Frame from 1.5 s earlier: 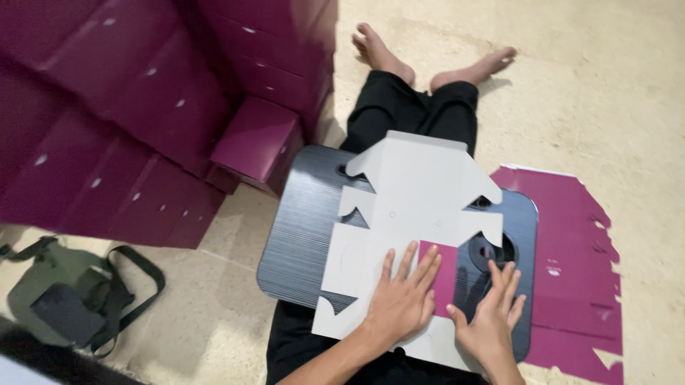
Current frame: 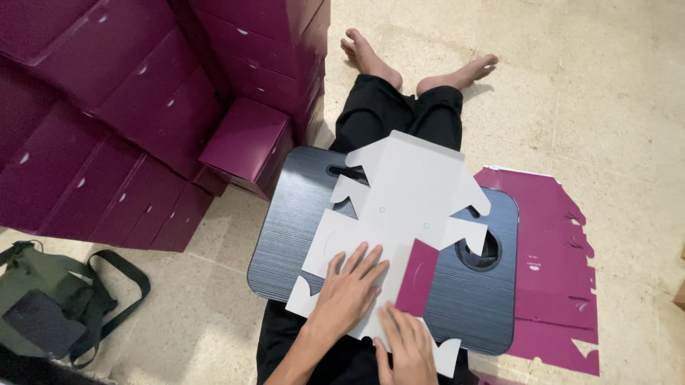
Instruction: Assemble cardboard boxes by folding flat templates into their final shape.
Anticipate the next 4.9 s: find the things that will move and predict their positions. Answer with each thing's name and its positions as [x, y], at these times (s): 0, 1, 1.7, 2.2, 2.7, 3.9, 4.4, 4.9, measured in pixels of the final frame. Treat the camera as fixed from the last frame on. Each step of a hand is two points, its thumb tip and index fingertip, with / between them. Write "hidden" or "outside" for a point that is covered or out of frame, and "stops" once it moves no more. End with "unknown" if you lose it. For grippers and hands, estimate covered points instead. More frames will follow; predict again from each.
flat white and magenta cardboard box template: [396, 246] [415, 239] [416, 242] [412, 242] [412, 242] stops
left hand: [377, 285]/[386, 262] [389, 287]/[394, 258] [359, 271]/[371, 258] [384, 286]/[388, 265] [360, 288]/[365, 261] [375, 272]/[352, 247] [373, 231]/[352, 244] [369, 233]/[355, 239]
right hand: [376, 339]/[382, 310] [411, 307]/[435, 277] [399, 293]/[405, 260] [400, 287]/[395, 258] [389, 287]/[394, 253] [377, 290]/[390, 253] stops

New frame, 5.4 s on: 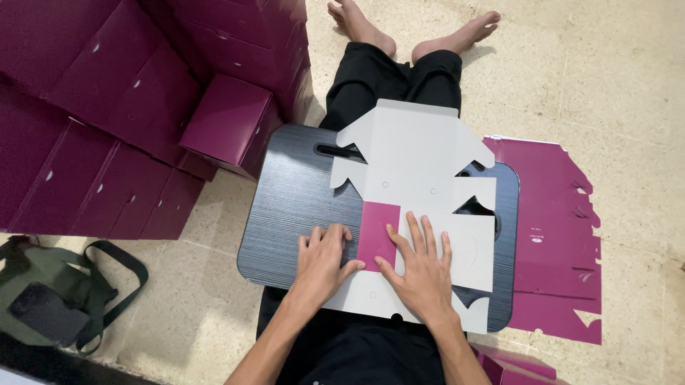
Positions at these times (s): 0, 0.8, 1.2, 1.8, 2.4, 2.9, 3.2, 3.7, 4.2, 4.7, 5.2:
left hand: [366, 266]/[348, 240] [366, 200]/[345, 198] [369, 216]/[348, 213] [368, 269]/[361, 236] [370, 269]/[361, 241] [383, 231]/[368, 203] [383, 230]/[366, 201] [370, 252]/[360, 229] [368, 291]/[358, 265] [386, 300]/[406, 287] [379, 336]/[357, 280]
right hand: [377, 259]/[388, 227] [379, 259]/[387, 230] [381, 260]/[388, 228] [386, 259]/[389, 232] [385, 257]/[388, 230] [385, 258]/[387, 233] [385, 259]/[388, 233] [384, 255]/[389, 232] [386, 256]/[389, 229] [411, 295]/[412, 258] [429, 334]/[416, 290]

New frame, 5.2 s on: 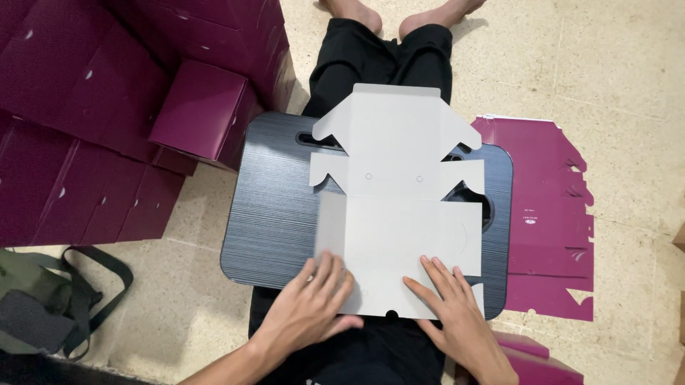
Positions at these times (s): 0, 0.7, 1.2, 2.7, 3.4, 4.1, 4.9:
flat white and magenta cardboard box template: [394, 200] [392, 190] [390, 184] [390, 187] [387, 184] stops
left hand: [367, 326]/[343, 271] [357, 260]/[355, 233] [355, 247]/[358, 222] [336, 254]/[350, 235] [342, 244]/[349, 235] [344, 244]/[350, 233] [337, 244]/[348, 234]
right hand: [419, 320]/[404, 278] [417, 271]/[415, 239] [407, 245]/[415, 221] [371, 249]/[393, 213] [347, 252]/[391, 197] [420, 256]/[467, 195] [338, 253]/[347, 184]

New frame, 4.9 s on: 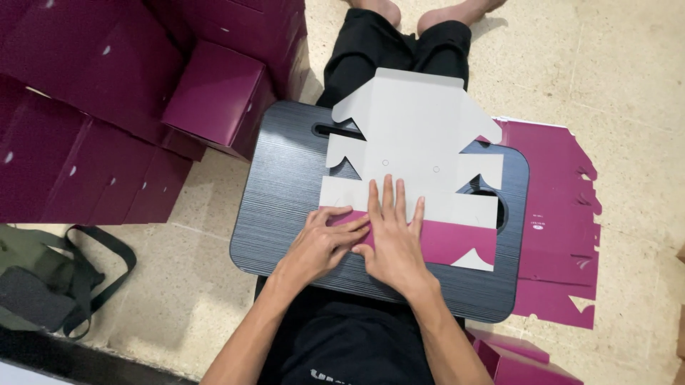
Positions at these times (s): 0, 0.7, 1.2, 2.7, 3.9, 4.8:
left hand: [356, 243]/[368, 234] [353, 244]/[368, 234] [356, 243]/[369, 233] [358, 248]/[368, 238] [455, 290]/[455, 253] [383, 250]/[377, 211]
right hand: [355, 252]/[371, 182] [435, 263]/[468, 203] [383, 258]/[399, 187] [377, 259]/[403, 187] [455, 256]/[462, 215] [486, 269]/[511, 252]

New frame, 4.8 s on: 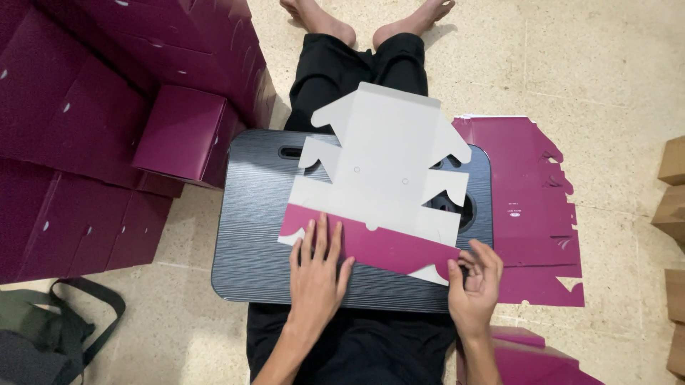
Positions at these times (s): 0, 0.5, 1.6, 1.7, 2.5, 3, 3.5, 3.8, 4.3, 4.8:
flat white and magenta cardboard box template: [378, 195] [419, 182] [417, 207] [419, 207] [413, 204] stops
left hand: [351, 258]/[338, 222] [367, 234]/[379, 201] [306, 274]/[320, 257] [305, 275]/[322, 254] [318, 275]/[320, 248] [325, 232]/[311, 205] [296, 237]/[317, 222] [303, 239]/[316, 228] [300, 240]/[318, 227] [322, 232]/[321, 208]
right hand: [453, 263]/[473, 243] [404, 317]/[407, 320] [371, 272]/[382, 234] [371, 271]/[383, 232] [370, 270]/[380, 232] [370, 270]/[379, 231] [368, 260]/[385, 237] [347, 247]/[370, 219] [330, 247]/[344, 201] [309, 248]/[320, 192]

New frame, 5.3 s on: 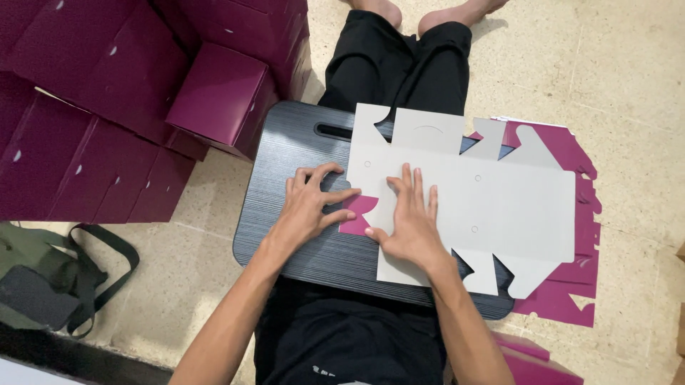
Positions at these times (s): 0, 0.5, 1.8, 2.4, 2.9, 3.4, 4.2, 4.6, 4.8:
flat white and magenta cardboard box template: [455, 200] [452, 205] [454, 206] [455, 205] [459, 211] [457, 217] [450, 228] [454, 223] [453, 219]
left hand: [356, 217]/[357, 194] [349, 216]/[355, 207] [351, 214]/[355, 205] [349, 214]/[356, 203] [356, 210]/[357, 190] [346, 269]/[340, 268] [385, 151]/[360, 104] [386, 156]/[389, 140] [360, 169]/[364, 170]
right hand: [364, 235]/[388, 180] [346, 230]/[360, 171] [358, 228]/[376, 173] [339, 235]/[362, 170] [400, 230]/[401, 199] [401, 236]/[400, 205] [396, 252]/[392, 221] [398, 246]/[396, 216] [400, 241]/[397, 211]

